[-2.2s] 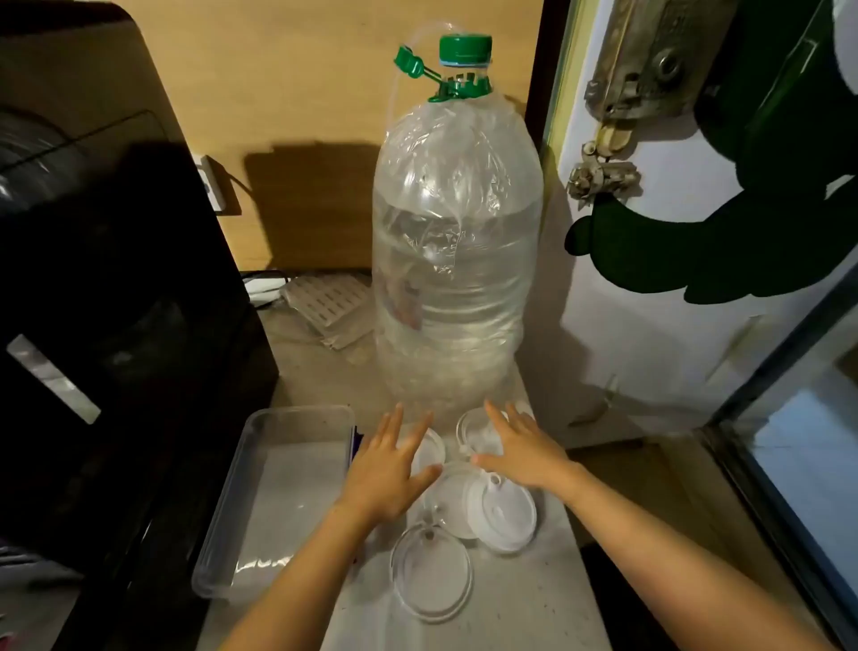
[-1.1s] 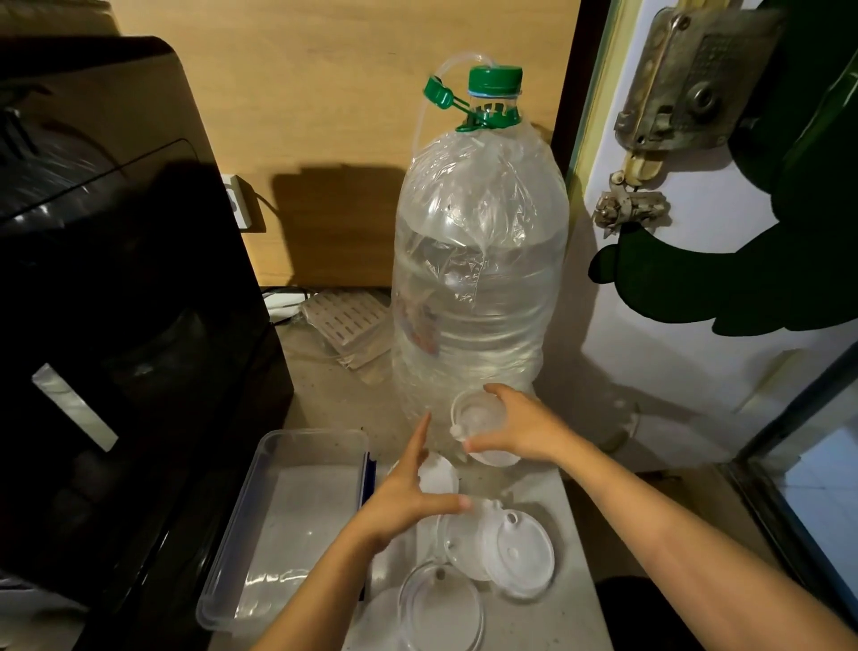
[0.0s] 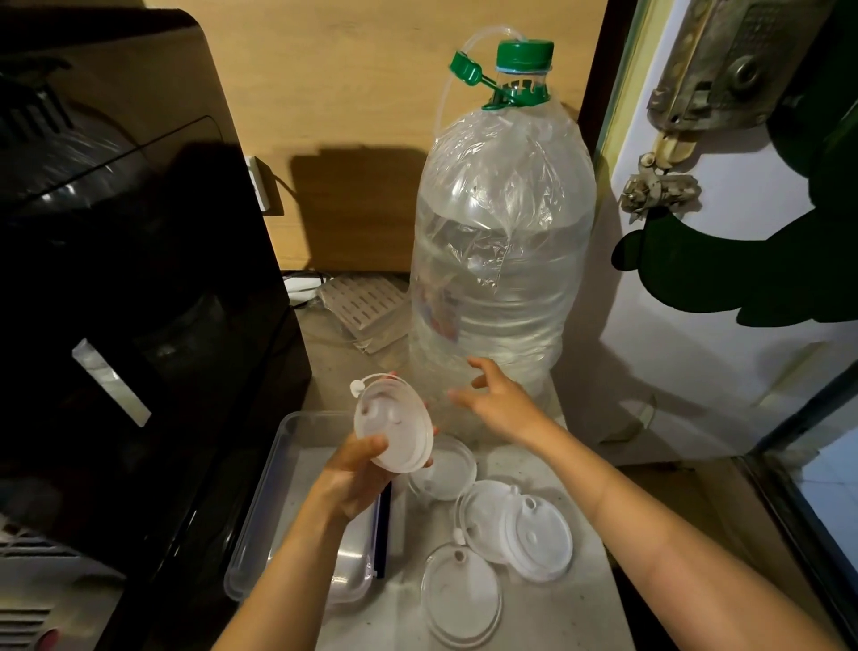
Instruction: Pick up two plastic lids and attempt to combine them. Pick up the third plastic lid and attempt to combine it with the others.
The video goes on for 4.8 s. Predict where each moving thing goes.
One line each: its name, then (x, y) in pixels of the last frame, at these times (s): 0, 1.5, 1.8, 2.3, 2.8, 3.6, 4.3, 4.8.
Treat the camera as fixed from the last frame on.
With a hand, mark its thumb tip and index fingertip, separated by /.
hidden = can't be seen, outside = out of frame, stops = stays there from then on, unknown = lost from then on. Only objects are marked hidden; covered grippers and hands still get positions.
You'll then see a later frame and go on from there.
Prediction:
translucent plastic cup lid: (442, 468) (455, 366) (423, 390) (413, 397) (421, 427) (447, 465) (450, 460) (427, 440)
translucent plastic cup lid: (538, 537) (538, 537) (538, 537) (538, 537) (538, 537) (530, 535) (532, 460) (464, 412)
left hand: (397, 450)/(420, 403) (399, 443)/(408, 393) (431, 436)/(435, 375) (442, 447)/(440, 405) (436, 464)/(431, 403) (456, 508)/(454, 433) (455, 506)/(459, 436) (449, 464)/(460, 410)
right hand: (439, 387)/(461, 353) (425, 398)/(445, 315) (385, 406)/(415, 360) (368, 417)/(409, 375) (473, 428)/(500, 368) (502, 575)/(535, 483) (504, 494)/(536, 414) (481, 422)/(442, 360)

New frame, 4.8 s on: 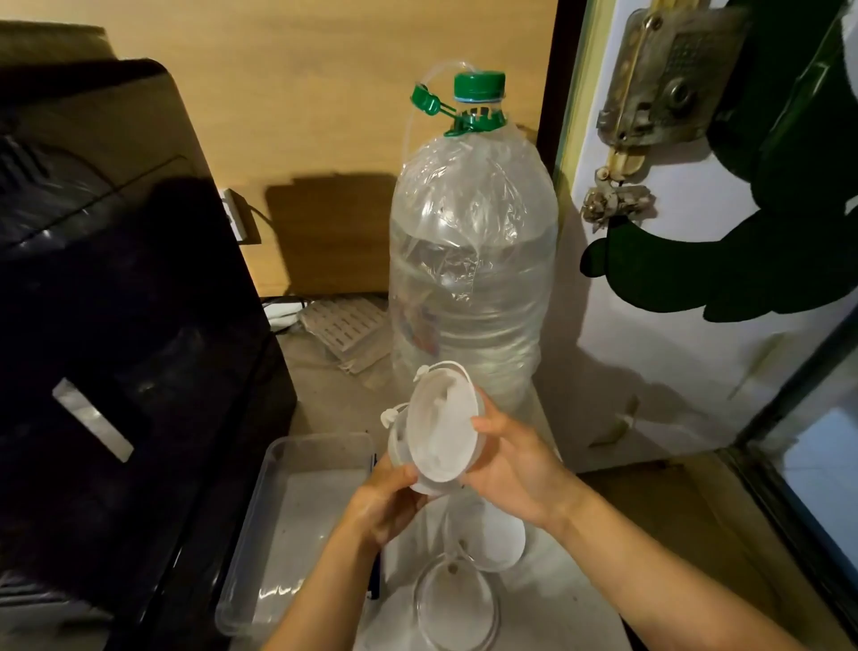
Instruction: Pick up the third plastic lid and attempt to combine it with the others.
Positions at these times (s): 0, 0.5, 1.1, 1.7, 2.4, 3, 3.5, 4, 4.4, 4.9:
translucent plastic cup lid: (444, 423) (425, 423) (411, 428) (405, 433) (408, 444) (404, 445) (406, 436) (407, 442) (408, 457) (403, 465)
left hand: (436, 476)/(447, 423) (429, 466)/(440, 423) (398, 460)/(432, 410) (422, 448)/(443, 410) (427, 472)/(449, 425) (392, 461)/(438, 422) (415, 462)/(443, 415) (421, 466)/(447, 418) (409, 466)/(437, 423) (407, 489)/(425, 442)
right hand: (462, 432)/(424, 375) (455, 394)/(406, 391) (451, 404)/(436, 414) (431, 435)/(431, 360) (395, 514)/(397, 370) (403, 520)/(383, 379) (394, 507)/(393, 371) (396, 511)/(393, 375) (409, 530)/(380, 396) (421, 535)/(408, 390)

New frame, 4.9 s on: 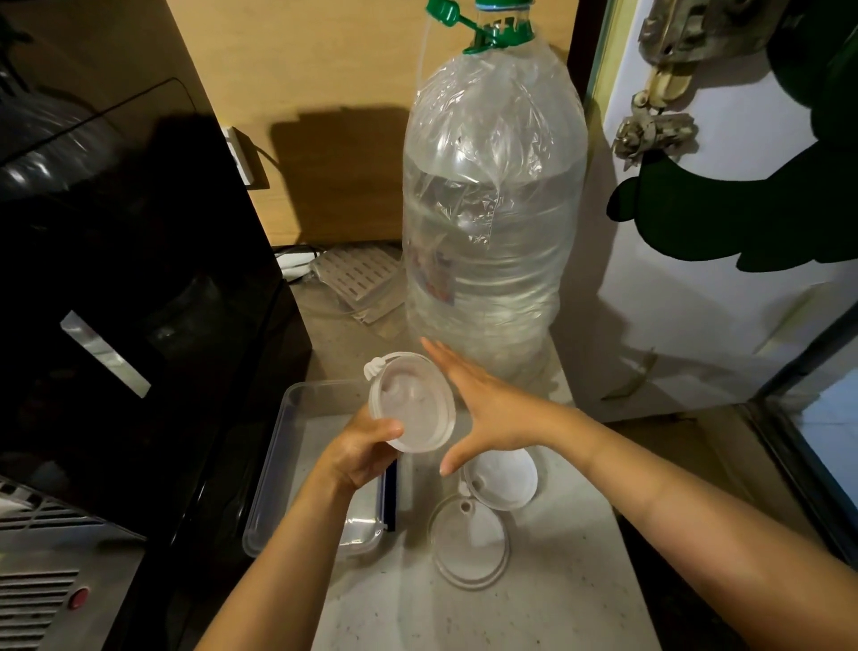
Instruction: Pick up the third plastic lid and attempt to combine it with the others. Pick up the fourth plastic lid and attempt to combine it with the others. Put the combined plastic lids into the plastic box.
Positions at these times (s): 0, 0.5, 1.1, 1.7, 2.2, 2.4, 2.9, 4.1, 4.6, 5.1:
translucent plastic cup lid: (501, 477) (489, 474) (492, 373) (421, 354) (411, 351) (409, 354) (405, 395) (362, 488) (384, 483) (406, 511)
translucent plastic cup lid: (469, 541) (469, 541) (469, 541) (469, 541) (469, 541) (469, 541) (469, 541) (456, 536) (445, 425) (400, 439)
left hand: (418, 428)/(436, 385) (401, 447)/(421, 398) (405, 429)/(419, 379) (421, 378)/(439, 333) (426, 385)/(442, 335) (431, 383)/(444, 338) (423, 408)/(432, 369) (377, 504)/(386, 429) (385, 490)/(409, 432) (376, 475)/(427, 411)
right hand: (433, 472)/(419, 332) (503, 528)/(469, 428) (490, 425)/(488, 321) (414, 412)/(417, 294) (401, 410)/(407, 304) (394, 413)/(404, 318) (388, 448)/(407, 361) (438, 559)/(463, 490) (440, 428)/(428, 333) (437, 453)/(394, 361)

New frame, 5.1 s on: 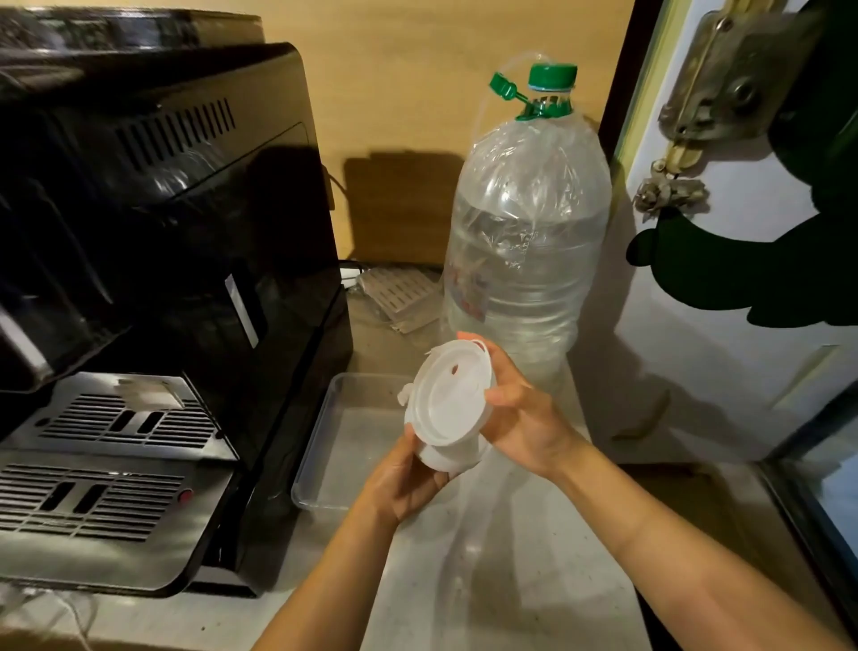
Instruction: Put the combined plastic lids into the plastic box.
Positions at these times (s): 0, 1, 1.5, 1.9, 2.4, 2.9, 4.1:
translucent plastic cup lid: (450, 392) (425, 423) (428, 416) (430, 422) (431, 430) (372, 391) (379, 434)
left hand: (427, 421)/(461, 396) (420, 413)/(456, 382) (389, 405)/(451, 375) (399, 406)/(451, 383) (420, 419)/(454, 398) (405, 416)/(363, 357) (400, 467)/(363, 402)
right hand: (478, 403)/(447, 340) (464, 446)/(418, 371) (454, 455)/(416, 359) (448, 469)/(405, 364) (454, 476)/(405, 377) (381, 401)/(373, 367) (379, 452)/(384, 419)

